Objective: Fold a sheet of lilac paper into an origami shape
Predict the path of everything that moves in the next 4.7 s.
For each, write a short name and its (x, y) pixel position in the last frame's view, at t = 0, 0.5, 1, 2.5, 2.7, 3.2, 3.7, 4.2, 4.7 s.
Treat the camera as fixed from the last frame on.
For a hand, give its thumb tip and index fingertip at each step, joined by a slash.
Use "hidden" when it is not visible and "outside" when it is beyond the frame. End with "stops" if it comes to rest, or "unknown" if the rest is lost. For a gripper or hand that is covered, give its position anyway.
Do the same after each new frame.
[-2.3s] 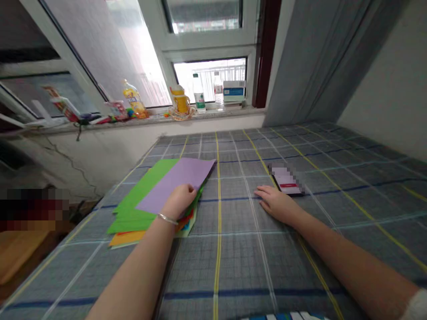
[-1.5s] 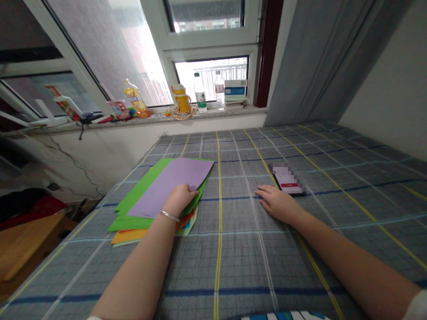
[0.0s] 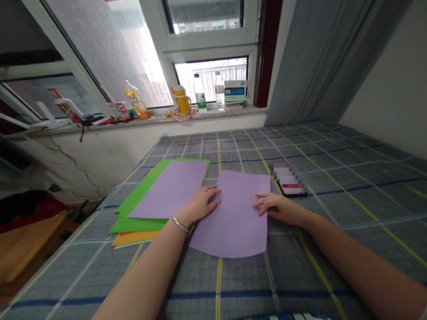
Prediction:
lilac paper sheet: (235, 212) (239, 215) (247, 224) (247, 200) (247, 201) (237, 207) (243, 204) (243, 202) (245, 204)
left hand: (218, 201)/(221, 192) (220, 205)/(222, 193) (225, 203)/(223, 186) (223, 198)/(213, 180) (222, 196)/(217, 182) (213, 203)/(213, 196) (217, 194)/(215, 191) (215, 188)/(214, 192) (219, 190)/(217, 191)
right hand: (266, 213)/(261, 218) (266, 220)/(255, 222) (279, 224)/(276, 228) (270, 197)/(272, 189) (269, 196)/(274, 176) (257, 200)/(262, 176) (262, 190)/(264, 178) (268, 184)/(273, 187) (271, 185)/(270, 180)

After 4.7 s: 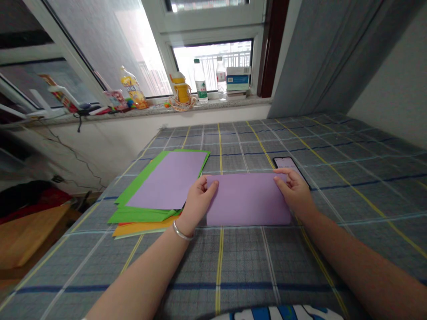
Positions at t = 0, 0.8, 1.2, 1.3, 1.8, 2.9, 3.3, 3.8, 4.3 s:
left hand: (220, 183)/(218, 184) (217, 184)/(215, 175) (216, 182)/(216, 176) (216, 182)/(216, 177) (217, 183)/(217, 177) (215, 184)/(215, 178) (216, 178)/(217, 175) (214, 181)/(219, 180) (220, 180)/(228, 173)
right hand: (274, 178)/(273, 173) (276, 177)/(277, 175) (274, 178)/(278, 175) (274, 178)/(277, 174) (268, 183)/(266, 176) (263, 179)/(262, 176) (260, 176)/(259, 175) (259, 177)/(258, 176) (260, 177)/(250, 176)

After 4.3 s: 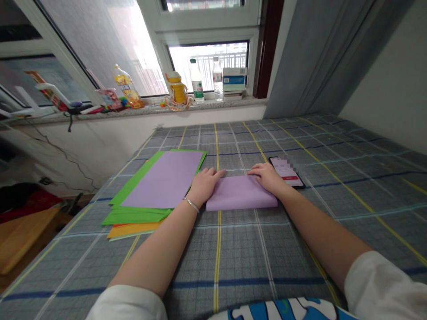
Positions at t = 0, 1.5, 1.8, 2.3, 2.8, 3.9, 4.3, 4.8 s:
left hand: (217, 179)/(225, 172) (236, 189)/(231, 180) (235, 192)/(236, 179) (246, 210)/(238, 181) (239, 217)/(238, 185) (212, 222)/(217, 189) (230, 210)/(227, 191) (242, 213)/(240, 209)
right hand: (256, 176)/(247, 175) (237, 189)/(234, 177) (237, 190)/(235, 176) (239, 204)/(235, 178) (251, 218)/(240, 183) (272, 214)/(256, 187) (256, 192)/(253, 189) (254, 190)/(248, 190)

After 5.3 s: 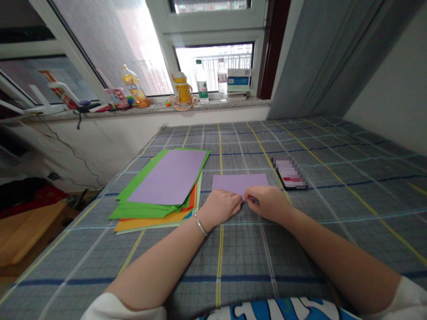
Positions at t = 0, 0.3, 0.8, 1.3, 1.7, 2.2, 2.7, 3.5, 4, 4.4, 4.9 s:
left hand: (240, 203)/(235, 205) (243, 202)/(237, 203) (241, 201)/(236, 203) (234, 192)/(229, 195) (232, 191)/(227, 194) (235, 193)/(236, 192) (240, 199)/(239, 199) (236, 196)/(236, 196) (230, 195)/(230, 196) (225, 193)/(225, 194) (216, 191)/(217, 191)
right hand: (250, 200)/(248, 200) (248, 199)/(247, 201) (251, 198)/(249, 199) (260, 189)/(258, 189) (265, 188)/(264, 187) (250, 193)/(251, 193) (243, 200)/(243, 203) (243, 198)/(246, 199) (245, 198)/(244, 197) (249, 197)/(247, 196) (251, 197)/(251, 197)

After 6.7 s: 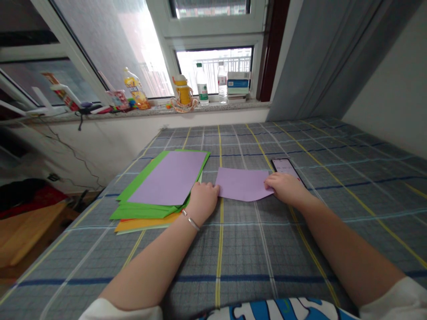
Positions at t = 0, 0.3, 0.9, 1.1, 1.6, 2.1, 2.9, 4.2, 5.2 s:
lilac paper sheet: (244, 184) (239, 186) (241, 192) (241, 195) (247, 194) (253, 186) (251, 196) (244, 189) (243, 193)
left hand: (215, 193)/(216, 194) (214, 190)/(217, 184) (223, 187)/(224, 174) (228, 188)/(219, 168) (238, 193)/(230, 171) (240, 194)/(243, 193) (239, 190)/(231, 205) (222, 179)/(227, 184) (226, 181)/(225, 180)
right hand: (272, 188)/(267, 190) (266, 191)/(261, 193) (253, 197)/(252, 199) (252, 193)/(251, 195) (254, 183)/(255, 186) (262, 175)/(264, 179) (250, 185)/(260, 188) (257, 179)/(257, 174) (257, 179)/(256, 176)

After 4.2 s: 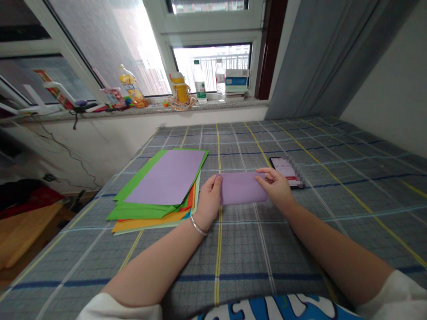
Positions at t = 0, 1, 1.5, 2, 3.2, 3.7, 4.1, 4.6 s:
lilac paper sheet: (242, 188) (242, 192) (242, 193) (242, 193) (241, 194) (240, 196) stops
left hand: (220, 178)/(225, 183) (224, 180)/(223, 179) (222, 183)/(225, 183) (225, 185)/(226, 186) (224, 186)/(225, 187) (226, 184)/(225, 187) (233, 191)/(227, 188) (238, 198)/(243, 187)
right hand: (256, 177)/(256, 172) (255, 178)/(255, 175) (254, 182)/(252, 180) (254, 184)/(252, 184) (246, 185)/(250, 190) (236, 189)/(247, 187) (236, 193)/(247, 189) (235, 199)/(248, 189)

